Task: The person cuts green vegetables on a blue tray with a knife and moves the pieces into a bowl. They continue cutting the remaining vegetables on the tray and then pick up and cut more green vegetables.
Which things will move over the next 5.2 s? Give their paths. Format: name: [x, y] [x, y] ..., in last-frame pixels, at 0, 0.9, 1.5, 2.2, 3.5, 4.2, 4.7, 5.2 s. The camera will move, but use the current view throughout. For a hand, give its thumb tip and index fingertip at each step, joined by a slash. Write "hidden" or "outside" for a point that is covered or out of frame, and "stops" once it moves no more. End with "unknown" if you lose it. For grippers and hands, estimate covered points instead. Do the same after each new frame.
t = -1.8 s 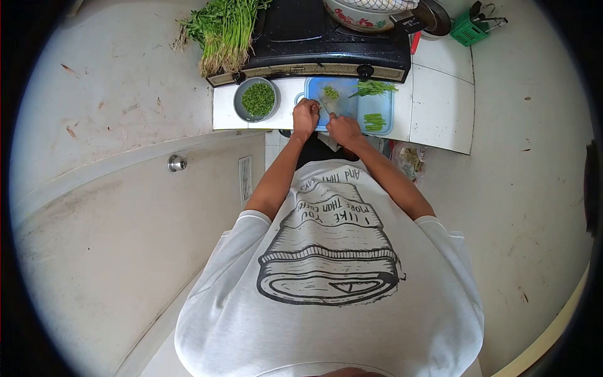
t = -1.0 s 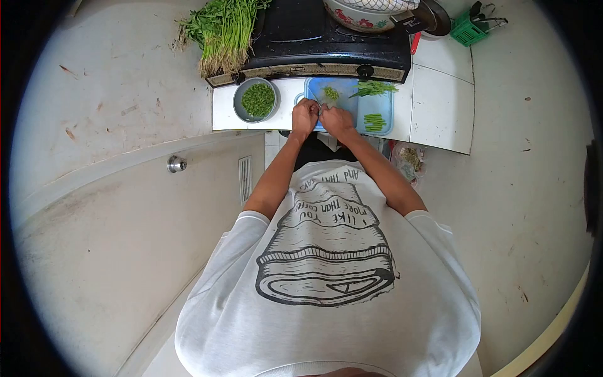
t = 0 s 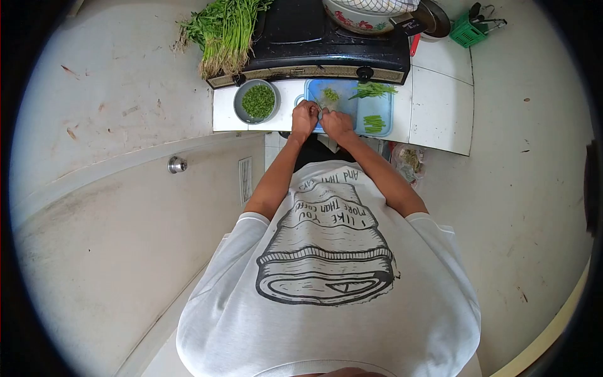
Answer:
right hand: [321, 121]/[327, 117] [326, 122]/[330, 119] [326, 123]/[330, 120] [326, 124]/[330, 121] [331, 129]/[335, 127] [327, 126]/[331, 123] [322, 120]/[326, 117] [327, 125]/[331, 122]

